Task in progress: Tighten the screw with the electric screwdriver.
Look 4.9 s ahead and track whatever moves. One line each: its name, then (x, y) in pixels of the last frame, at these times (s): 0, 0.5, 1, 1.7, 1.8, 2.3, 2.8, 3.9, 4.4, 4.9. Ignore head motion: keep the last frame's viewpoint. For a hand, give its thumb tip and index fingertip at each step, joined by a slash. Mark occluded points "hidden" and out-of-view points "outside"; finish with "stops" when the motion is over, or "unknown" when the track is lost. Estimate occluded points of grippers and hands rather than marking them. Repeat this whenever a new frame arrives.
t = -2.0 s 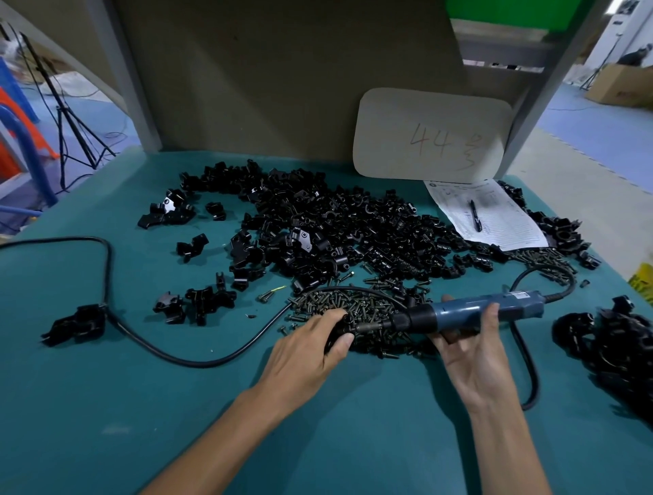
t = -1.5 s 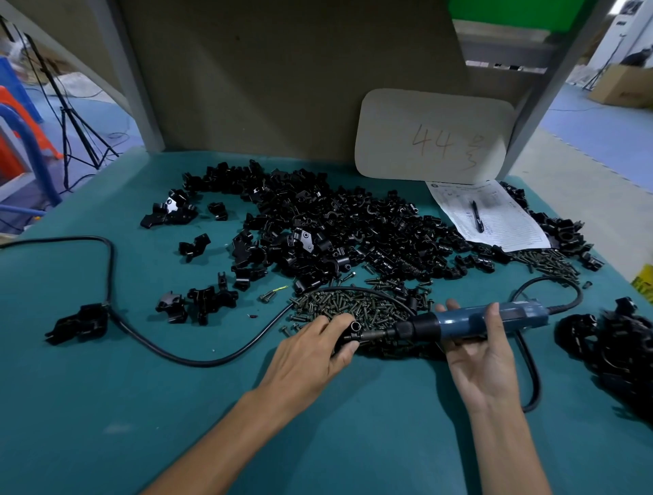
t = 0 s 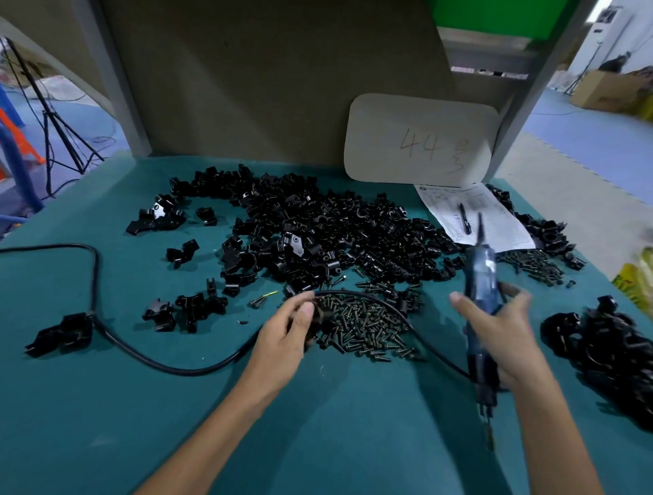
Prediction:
blue corded electric screwdriver: (483, 332) (457, 340) (457, 340) (457, 340) (457, 340) (457, 340) (457, 340) (457, 340) (448, 321) (438, 311)
black clamp assembly: (311, 318) (303, 318) (303, 320) (310, 325) (312, 327) (315, 330) (321, 335) (335, 314) (314, 315) (309, 319)
left hand: (309, 304)/(320, 295) (324, 318)/(321, 308) (323, 312)/(323, 302) (327, 324)/(327, 301) (330, 325)/(330, 302) (335, 330)/(338, 308) (338, 339)/(335, 301) (350, 317)/(339, 308) (329, 325)/(319, 314) (323, 322)/(315, 312)
right hand: (452, 291)/(488, 287) (360, 321)/(360, 299) (360, 324)/(346, 303) (339, 300)/(326, 302) (344, 296)/(332, 298) (333, 309)/(328, 308) (331, 306)/(343, 325) (346, 304)/(364, 325) (427, 322)/(454, 310) (464, 274)/(443, 283)

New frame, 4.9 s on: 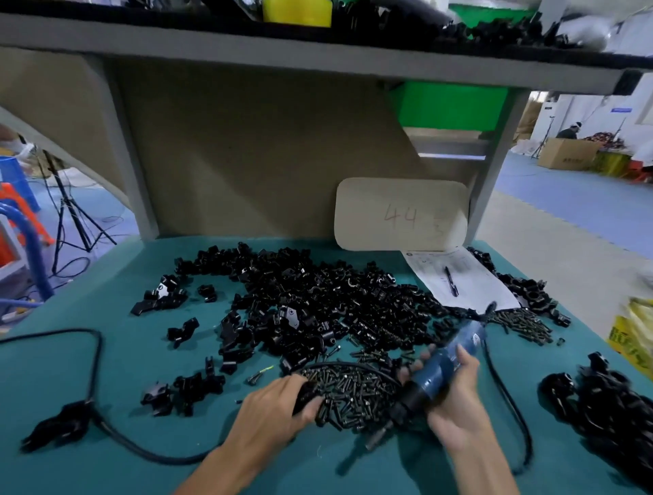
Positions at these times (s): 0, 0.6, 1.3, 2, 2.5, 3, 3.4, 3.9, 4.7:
blue corded electric screwdriver: (428, 380) (401, 362) (389, 354) (400, 370) (396, 368) (393, 368) (384, 362) (383, 364) (386, 371)
black clamp assembly: (304, 396) (306, 415) (306, 421) (305, 424) (306, 424) (306, 421) (304, 418) (307, 422) (307, 423)
left hand: (317, 398)/(310, 387) (318, 418)/(303, 419) (320, 419)/(304, 419) (321, 422)/(299, 423) (321, 419)/(299, 418) (321, 416)/(300, 418) (320, 414)/(299, 416) (323, 418)/(302, 417) (323, 420)/(302, 417)
right hand: (449, 341)/(431, 351) (414, 323)/(407, 340) (413, 313)/(398, 325) (407, 332)/(411, 346) (404, 331)/(409, 345) (407, 327)/(409, 342) (388, 336)/(429, 342) (385, 336)/(440, 333) (408, 335)/(413, 342)

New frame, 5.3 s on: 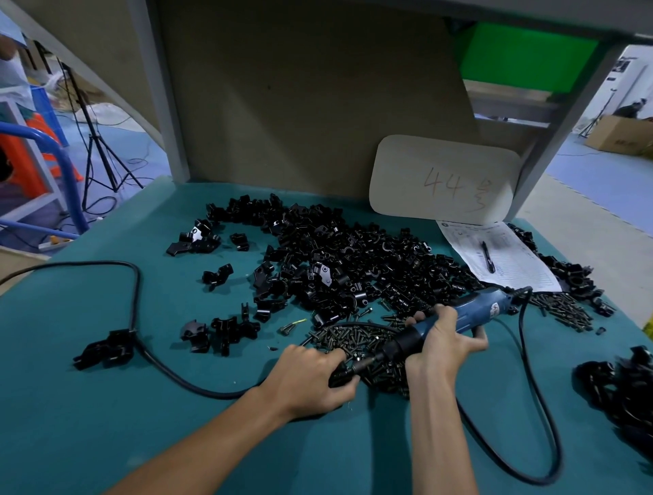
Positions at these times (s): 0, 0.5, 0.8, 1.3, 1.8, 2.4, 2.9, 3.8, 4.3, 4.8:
blue corded electric screwdriver: (431, 331) (487, 352) (496, 381) (496, 381) (496, 381) (496, 381) (496, 381) (453, 326) (437, 314) (443, 319)
black clamp assembly: (340, 375) (343, 363) (343, 362) (344, 363) (344, 363) (345, 364) (345, 363) (345, 358) (343, 369) (341, 370)
left hand: (356, 374)/(335, 370) (359, 366)/(340, 353) (359, 367)/(340, 356) (354, 366)/(335, 355) (353, 363)/(336, 356) (355, 364)/(339, 362) (357, 362)/(344, 355) (351, 362)/(336, 354) (360, 375)/(338, 358) (357, 373)/(333, 361)
right hand: (435, 307)/(468, 318) (468, 327)/(492, 320) (421, 339)/(427, 322) (370, 353)/(362, 347) (372, 352)/(366, 346) (358, 343)/(366, 367) (400, 331)/(404, 339) (473, 280)/(466, 297) (457, 269)/(450, 278) (449, 281)/(457, 290)

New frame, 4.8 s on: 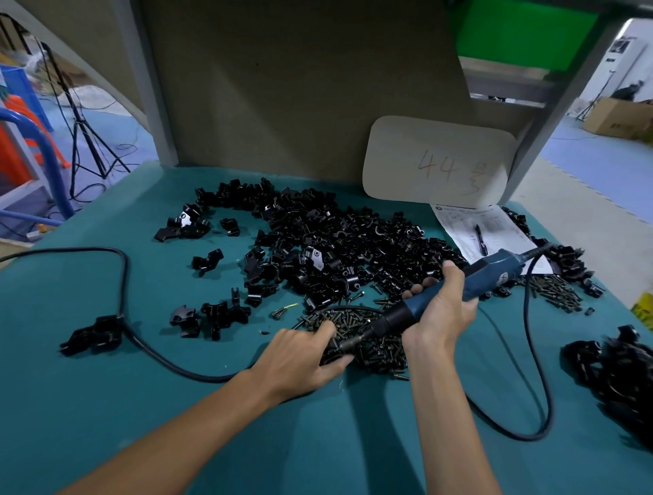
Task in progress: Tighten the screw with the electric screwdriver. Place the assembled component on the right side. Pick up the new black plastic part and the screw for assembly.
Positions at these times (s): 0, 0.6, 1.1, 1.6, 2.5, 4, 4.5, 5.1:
blue corded electric screwdriver: (433, 300) (429, 302) (425, 302) (431, 292) (521, 373) stops
black clamp assembly: (333, 353) (333, 354) (332, 353) (334, 350) (403, 301) outside hidden hidden
black bracket with shiny flat face: hidden hidden hidden hidden hidden (235, 302) (267, 271) (319, 272)
left hand: (348, 355)/(324, 344) (351, 356)/(324, 341) (351, 357)/(324, 341) (354, 355)/(330, 341) (428, 310)/(399, 291) (264, 307)/(230, 287) (260, 256)/(266, 256) (320, 281)/(332, 260)
right hand: (440, 263)/(448, 272) (438, 259)/(445, 273) (437, 259)/(443, 272) (448, 246)/(444, 261) (401, 317)/(403, 277) outside (421, 293)/(414, 281) (412, 252)/(406, 246)

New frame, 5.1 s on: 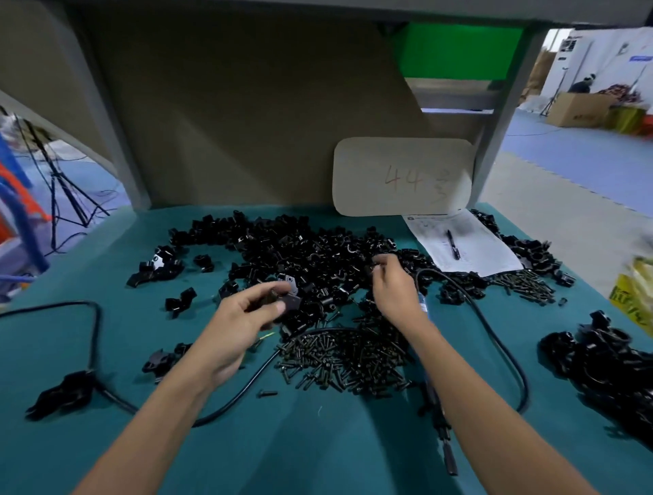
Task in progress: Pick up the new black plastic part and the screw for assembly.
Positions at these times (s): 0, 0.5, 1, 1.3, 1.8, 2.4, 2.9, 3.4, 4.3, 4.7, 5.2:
black bracket with shiny flat face: (283, 300) (299, 309) (311, 302) (310, 294) (308, 291) (301, 296) (299, 299) (290, 310) (284, 317) stops
small black clamp piece with ring: (379, 261) (361, 308) (334, 293) (336, 285) (338, 275) (333, 281) (330, 283) (314, 297) (309, 306) stops
left hand: (286, 308)/(295, 287) (313, 311)/(317, 303) (337, 305)/(328, 287) (333, 296)/(330, 270) (341, 297)/(337, 258) (338, 299)/(333, 262) (334, 304)/(329, 267) (315, 309)/(308, 281) (311, 317)/(305, 290) stops
right hand: (379, 267)/(374, 261) (348, 317)/(349, 300) (336, 307)/(337, 277) (346, 298)/(340, 267) (352, 289)/(348, 252) (349, 296)/(344, 257) (346, 302)/(341, 262) (335, 346)/(331, 323) (316, 371)/(324, 356) (332, 348)/(333, 341) (303, 367)/(303, 349)

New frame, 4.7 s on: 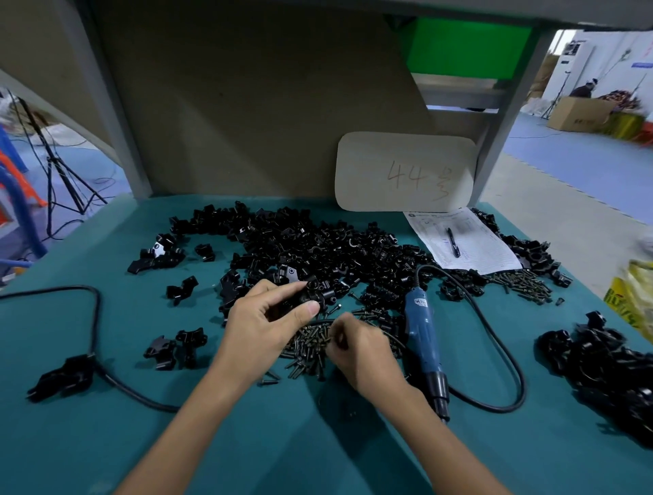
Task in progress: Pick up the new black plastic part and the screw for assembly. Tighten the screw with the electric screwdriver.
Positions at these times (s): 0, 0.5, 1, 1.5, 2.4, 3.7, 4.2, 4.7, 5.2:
blue corded electric screwdriver: (432, 362) (432, 362) (432, 362) (432, 362) (432, 362) (424, 335) (415, 334) stops
black bracket with shiny flat face: (289, 303) (287, 304) (286, 303) (284, 301) (296, 309) (306, 367) stops
small black clamp piece with ring: (313, 293) (312, 292) (310, 291) (308, 291) (323, 296) (327, 354) (330, 354) (327, 357) (327, 359)
small dark screw: hidden hidden hidden hidden (334, 300) (338, 362) stops
left hand: (315, 304)/(308, 279) (315, 303)/(308, 278) (313, 304)/(307, 276) (310, 303)/(304, 275) (325, 312)/(319, 281) (331, 366)/(322, 340) (330, 368)/(322, 345) stops
right hand: (333, 339)/(334, 332) (304, 358)/(304, 340) (327, 349)/(317, 338) (337, 338)/(326, 326) (334, 289)/(334, 285) (469, 309)/(435, 306) (453, 311)/(430, 314) (441, 311)/(420, 310) (439, 312)/(420, 311)

